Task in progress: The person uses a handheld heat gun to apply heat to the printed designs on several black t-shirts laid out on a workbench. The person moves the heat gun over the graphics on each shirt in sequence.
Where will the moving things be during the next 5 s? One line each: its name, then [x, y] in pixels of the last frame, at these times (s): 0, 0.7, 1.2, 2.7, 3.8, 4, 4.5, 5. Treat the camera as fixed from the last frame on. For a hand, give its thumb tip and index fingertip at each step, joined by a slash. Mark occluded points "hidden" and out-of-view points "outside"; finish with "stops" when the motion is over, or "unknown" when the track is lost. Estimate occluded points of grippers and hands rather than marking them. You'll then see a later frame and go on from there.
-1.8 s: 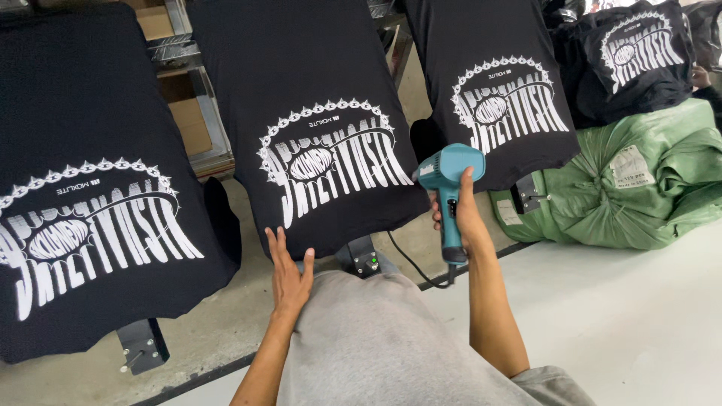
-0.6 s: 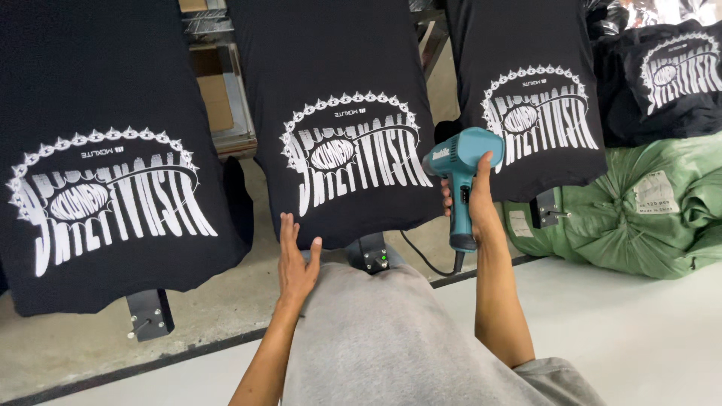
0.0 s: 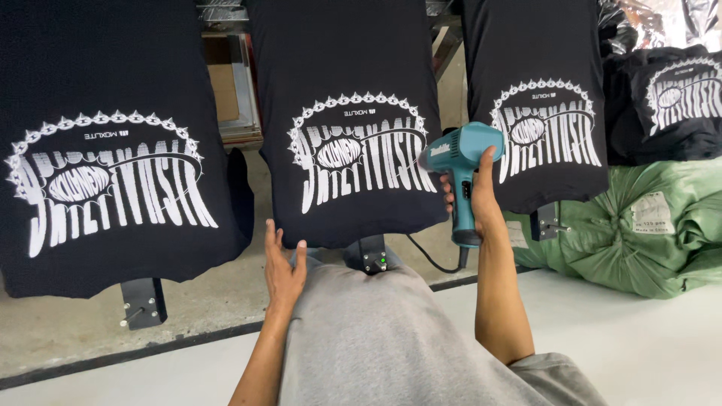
teal Makita corded heat gun: [463, 158] [461, 132] [460, 113] [458, 127] [453, 134] [449, 144] [448, 155] [443, 169]
left hand: [303, 249]/[271, 228] [293, 251]/[258, 233] [289, 252]/[253, 237] [284, 258]/[250, 241] [280, 261]/[244, 246] [277, 262]/[242, 246] stops
right hand: [498, 155]/[443, 186] [497, 128]/[441, 162] [495, 109]/[441, 145] [490, 122]/[435, 158] [483, 133]/[435, 167] [481, 138]/[431, 176] [480, 150]/[432, 185] [482, 162]/[429, 196]

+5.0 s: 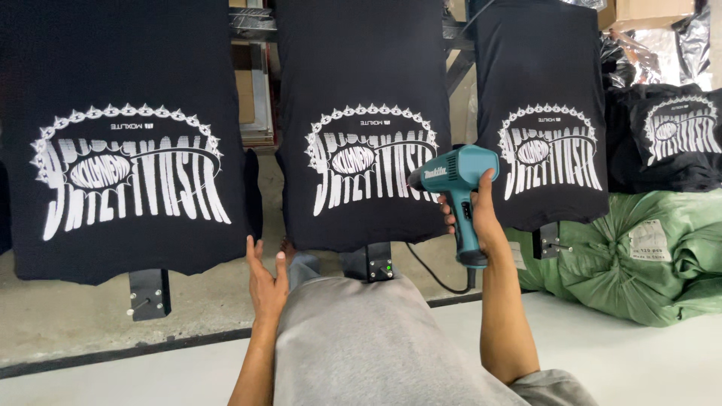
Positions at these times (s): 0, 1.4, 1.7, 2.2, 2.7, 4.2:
teal Makita corded heat gun: [457, 179] [394, 146] [394, 155] [372, 146] [373, 161] [388, 152]
left hand: [283, 262]/[249, 244] [347, 252]/[335, 221] [341, 251]/[329, 221] [315, 257]/[319, 246] [301, 261]/[309, 254] [254, 272]/[267, 260]
right hand: [495, 175]/[441, 206] [426, 138]/[381, 177] [423, 148]/[381, 187] [401, 137]/[364, 177] [400, 154]/[366, 193] [419, 143]/[382, 184]

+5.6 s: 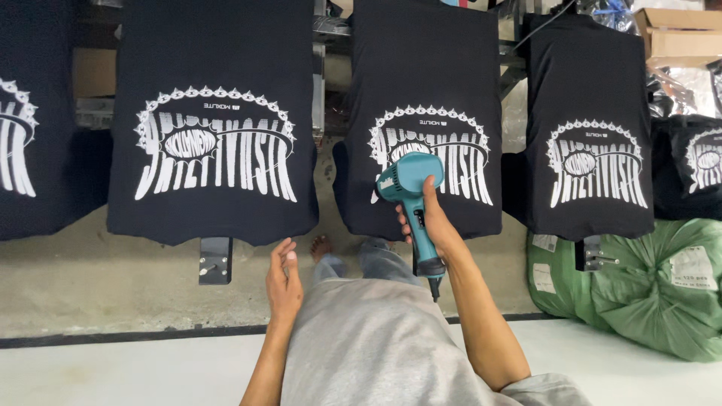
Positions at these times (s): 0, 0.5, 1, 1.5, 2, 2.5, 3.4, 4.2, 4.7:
teal Makita corded heat gun: [412, 186] [410, 178] [409, 134] [409, 120] [515, 122] [489, 109] [471, 108] [546, 137] [527, 99]
left hand: [292, 259]/[290, 246] [287, 260]/[287, 247] [278, 273]/[281, 260] [324, 246]/[323, 236] [399, 181]/[381, 153] [377, 197]/[354, 170] [406, 223]/[387, 195] [339, 224]/[334, 219] [301, 251]/[319, 261]
right hand: [434, 179]/[396, 218] [436, 168]/[399, 210] [429, 132]/[399, 170] [436, 114]/[399, 158] [540, 120]/[489, 151] [514, 107]/[465, 140] [503, 105]/[450, 139] [578, 141]/[521, 163] [559, 100]/[505, 129]

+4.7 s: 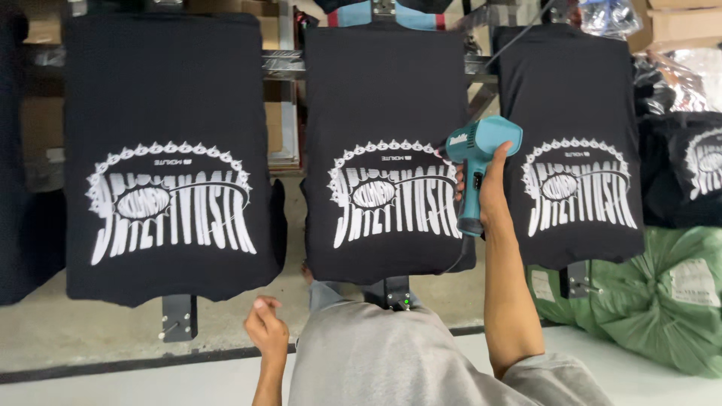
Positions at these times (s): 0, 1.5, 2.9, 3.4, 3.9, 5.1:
teal Makita corded heat gun: [478, 147] [592, 290] [691, 218] [719, 180] [671, 150] outside
left hand: [257, 308]/[281, 313] [357, 231]/[347, 217] [577, 48]/[563, 19] [547, 8]/[529, 25] [511, 193]/[512, 212] [360, 288]/[358, 299]
right hand: [510, 150]/[458, 176] [638, 334]/[552, 293] outside/[654, 233] outside/[682, 213] [698, 158]/[645, 174] outside

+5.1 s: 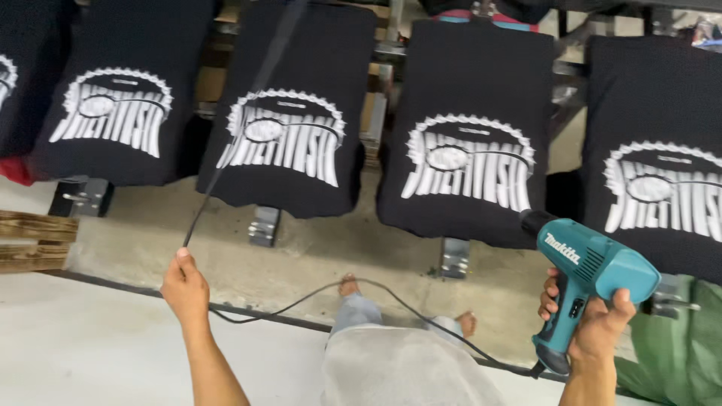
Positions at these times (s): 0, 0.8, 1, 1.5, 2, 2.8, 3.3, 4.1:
teal Makita corded heat gun: [589, 271] [601, 314] [588, 321] [441, 295] [321, 283] [273, 215] [200, 196] [186, 196]
left hand: [186, 258]/[197, 273] [360, 279]/[362, 283] [368, 274]/[368, 274] [297, 311]/[311, 304] [134, 283]/[143, 277] [179, 246]/[162, 235] [171, 284]/[171, 279] [170, 295]/[174, 287]
right hand: [625, 295]/[552, 282] [634, 345]/[567, 325] [614, 349]/[555, 329] [466, 324]/[430, 329] [333, 305]/[308, 309] [283, 213]/[266, 242] [210, 185]/[205, 222] [190, 185]/[192, 224]

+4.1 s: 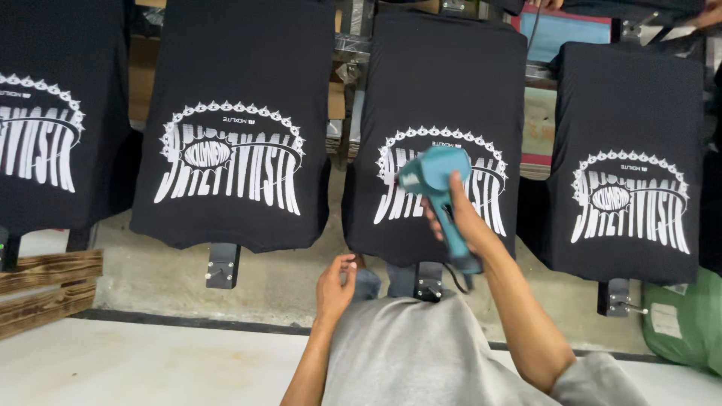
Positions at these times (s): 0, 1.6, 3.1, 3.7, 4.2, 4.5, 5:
teal Makita corded heat gun: [435, 180] [570, 235] [494, 117] [400, 138] [422, 113] [467, 102] [540, 119]
right hand: [457, 172]/[426, 209] [610, 245]/[539, 254] [524, 115]/[477, 146] [424, 127]/[401, 173] [451, 104]/[415, 150] [499, 94]/[455, 139] [578, 115]/[518, 152]

